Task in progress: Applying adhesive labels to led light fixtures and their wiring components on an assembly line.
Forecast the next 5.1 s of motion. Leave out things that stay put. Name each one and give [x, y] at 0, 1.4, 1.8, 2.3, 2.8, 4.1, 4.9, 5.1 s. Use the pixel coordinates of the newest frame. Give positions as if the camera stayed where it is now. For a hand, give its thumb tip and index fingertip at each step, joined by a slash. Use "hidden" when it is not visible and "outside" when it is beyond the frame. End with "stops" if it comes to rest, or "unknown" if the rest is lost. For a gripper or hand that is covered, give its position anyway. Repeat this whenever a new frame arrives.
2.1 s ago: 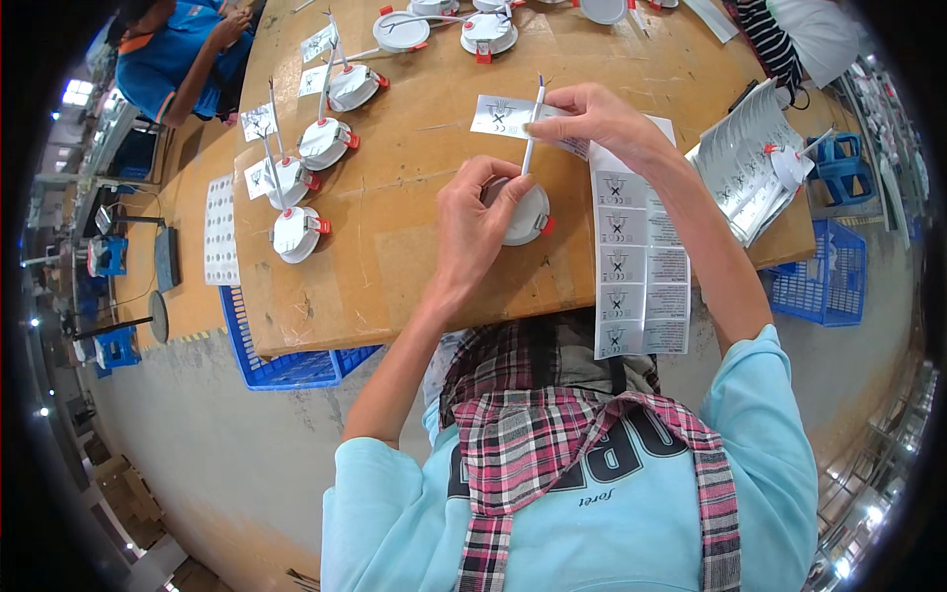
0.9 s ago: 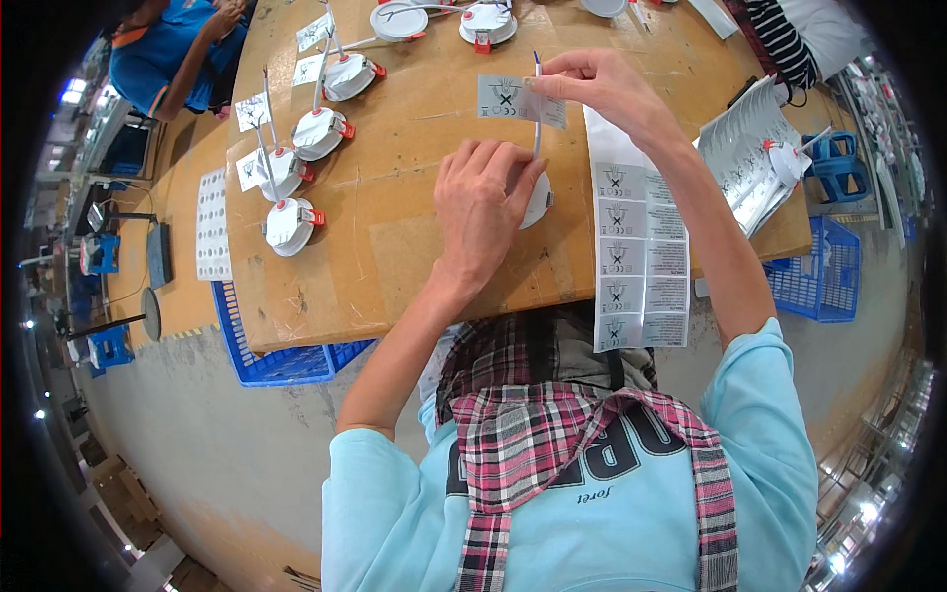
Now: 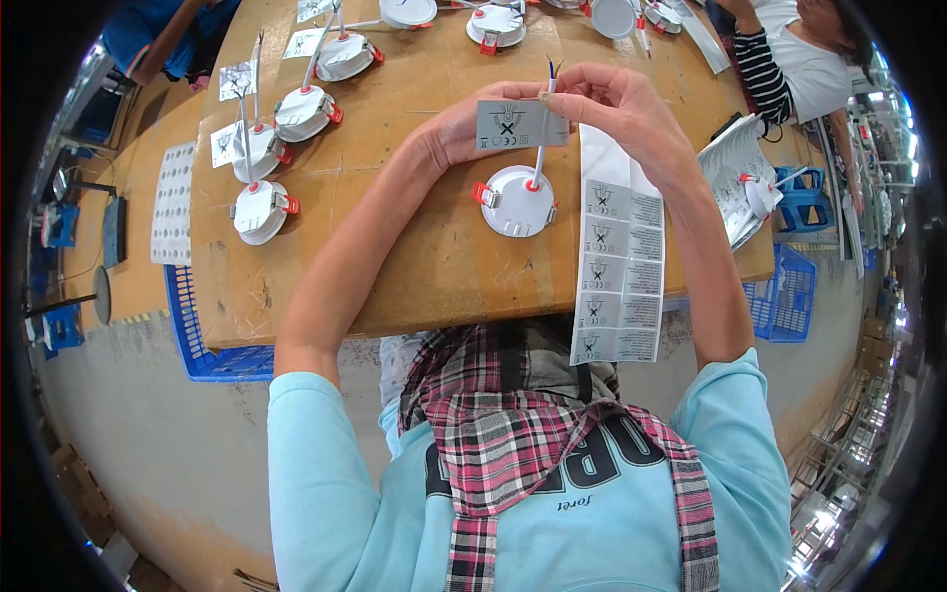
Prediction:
round white LED downlight with red clips and wire: [518, 201] [523, 196] [519, 195] [517, 191] [518, 188] [518, 183] [530, 181] [539, 185]
silver printed adhesive label: [521, 123] [520, 107] [520, 106] [521, 100] [535, 101] [529, 96] [534, 95] [540, 98]
left hand: [542, 95]/[569, 100] [497, 94]/[503, 98] [495, 94]/[502, 97] [497, 87]/[505, 91] [513, 88]/[517, 91] [508, 88]/[512, 86] [510, 81]/[511, 79] [496, 67]/[500, 63]

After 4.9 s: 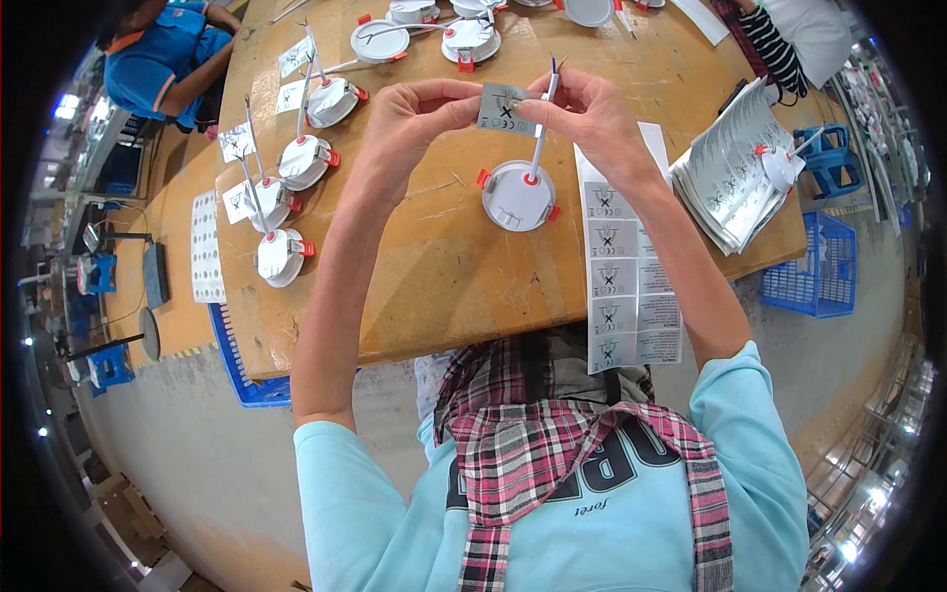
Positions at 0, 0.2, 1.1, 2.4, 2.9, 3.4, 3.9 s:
round white LED downlight with red clips and wire: [519, 195] [530, 197] [524, 206] [499, 251] [502, 262] [498, 267] [487, 272]
silver printed adhesive label: [507, 108] [516, 109] [514, 115] [509, 122] [521, 140] [516, 149] [498, 153]
left hand: [477, 101]/[483, 96] [459, 91]/[468, 84] [501, 116]/[502, 123] [470, 175]/[474, 214] [478, 186]/[485, 223] [477, 198]/[478, 227] [464, 220]/[454, 228]
right hand: [524, 111]/[528, 106] [531, 109]/[536, 106] [536, 109]/[536, 115] [584, 62]/[523, 100] [543, 141]/[518, 132] [543, 152]/[513, 134] [507, 166]/[484, 158]

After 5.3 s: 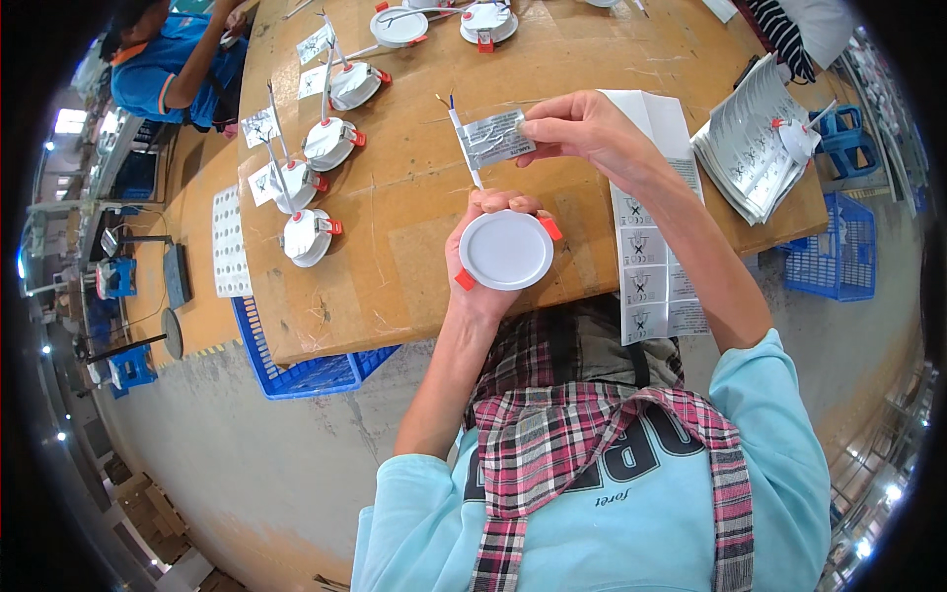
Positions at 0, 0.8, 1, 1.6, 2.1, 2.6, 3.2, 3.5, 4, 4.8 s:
round white LED downlight with red clips and wire: [506, 249] [518, 252] [516, 257] [523, 252] [518, 251] [470, 221] [495, 224] [370, 198] [359, 193] [357, 193]
round white LED downlight with red clips and wire: [488, 24] [488, 24] [488, 24] [488, 24] [488, 24] [488, 24] [488, 24] [488, 24] [490, 23] [500, 157]
silver printed adhesive label: [497, 138] [512, 140] [508, 147] [507, 140] [498, 144] [482, 116] [485, 113] [386, 110] [361, 116] [361, 115]
left hand: [473, 203]/[470, 207] [491, 203]/[486, 211] [487, 203]/[482, 216] [491, 196]/[490, 212] [485, 193]/[499, 206] [497, 185]/[488, 172] [509, 187]/[500, 174] [406, 165]/[397, 161] [381, 192]/[351, 165] [520, 178]/[511, 137]
right hand: [529, 130]/[511, 132] [510, 142]/[500, 141] [512, 155]/[502, 153] [500, 151]/[493, 150] [518, 126]/[506, 128] [518, 143]/[512, 141] [506, 116]/[495, 127] [538, 68]/[520, 86] [490, 33]/outside [502, 63]/[492, 72]

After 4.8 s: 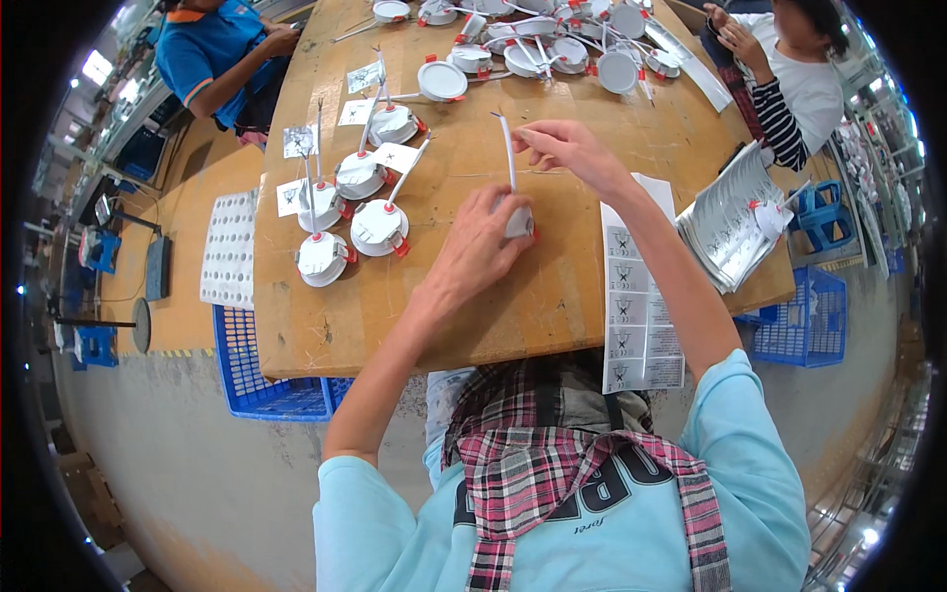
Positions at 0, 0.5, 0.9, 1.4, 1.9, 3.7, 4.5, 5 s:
round white LED downlight with red clips and wire: [512, 219] [523, 258] [531, 254] [523, 248] stops
silver printed adhesive label: hidden hidden hidden hidden [641, 242] [628, 253] [757, 211] [633, 205]
left hand: [525, 240]/[523, 202] [536, 280]/[537, 243] [541, 270]/[538, 234] [541, 267]/[543, 225] [615, 232]/[580, 202] [614, 221]/[614, 214] [623, 201]/[588, 172] [629, 211]/[626, 201]
right hand: [526, 135]/[513, 141] [554, 138]/[533, 149] [543, 127]/[527, 138] [642, 175]/[629, 165] [653, 230]/[643, 221] [632, 246]/[646, 238] [773, 190]/[769, 182] [666, 209]/[652, 183]

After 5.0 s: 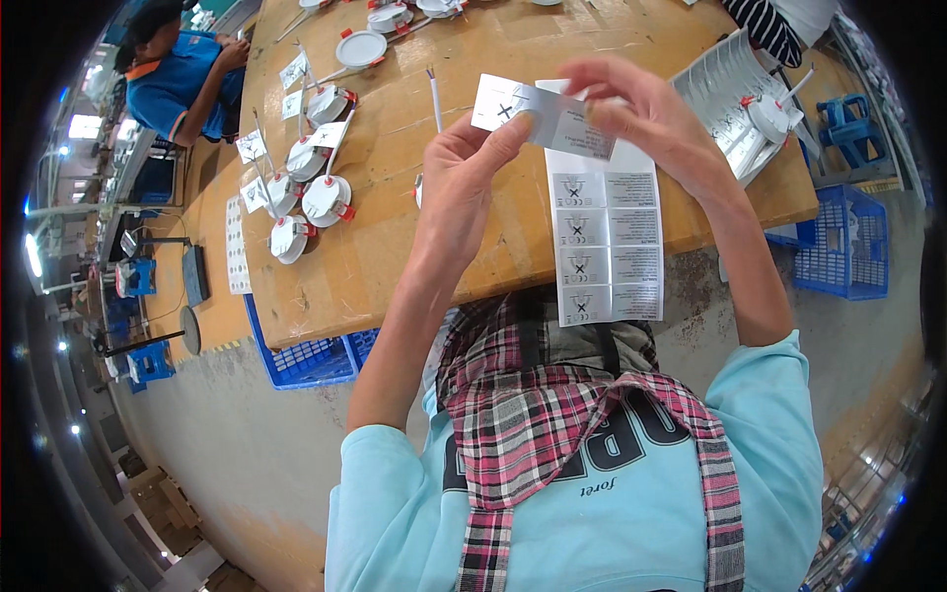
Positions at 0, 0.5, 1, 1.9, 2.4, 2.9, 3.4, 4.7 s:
round white LED downlight with red clips and wire: [423, 191] [423, 191] [423, 191] [423, 191] [423, 191] [423, 191] [423, 191] [456, 184]
silver printed adhesive label: [543, 117] [505, 143] [460, 137] [455, 114] [453, 112] [453, 110] [460, 113] [469, 109]
left hand: [525, 125]/[533, 114] [402, 145]/[409, 105] [440, 131]/[440, 133] [429, 105]/[434, 110] [428, 103]/[432, 108] [428, 103]/[434, 105] [433, 104]/[441, 104] [495, 196]/[442, 143]
right hand: [581, 111]/[570, 86] [538, 138]/[542, 130] [489, 129]/[493, 124] [474, 103]/[477, 87] [473, 102]/[477, 84] [474, 100]/[479, 81] [474, 97]/[482, 95] [477, 88]/[487, 88]

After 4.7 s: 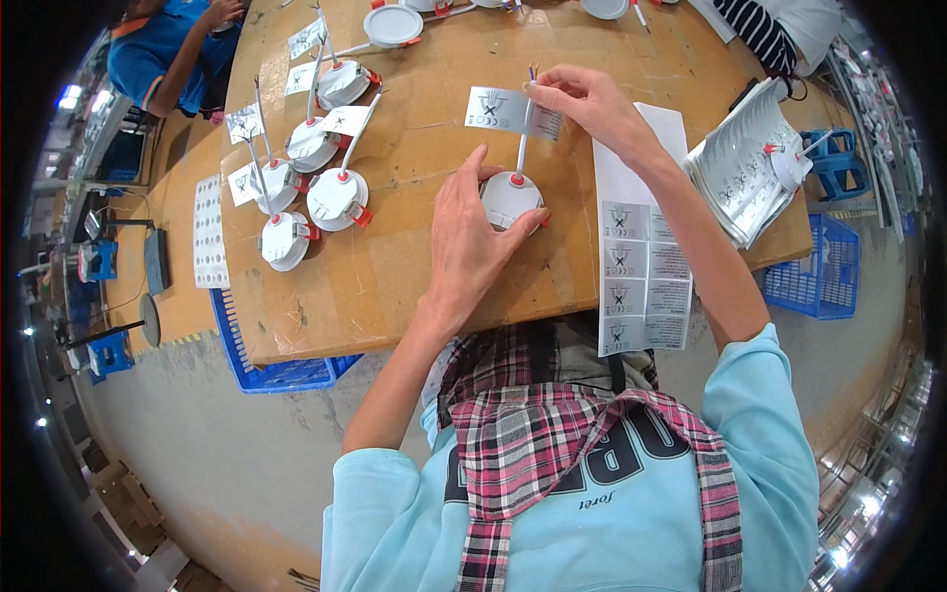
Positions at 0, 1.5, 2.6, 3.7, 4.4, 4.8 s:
round white LED downlight with red clips and wire: [512, 201] [514, 222] [514, 210] stops
silver printed adhesive label: [513, 114] [506, 139] [515, 118] stops
left hand: [534, 213]/[483, 148] [532, 103]/[559, 111] [496, 109]/[508, 104] [490, 101]/[504, 102] stops
right hand: [532, 94]/[535, 95] [525, 141]/[524, 118] [542, 106]/[539, 97] [539, 114]/[545, 102] [545, 112]/[552, 98] [545, 106]/[548, 97]

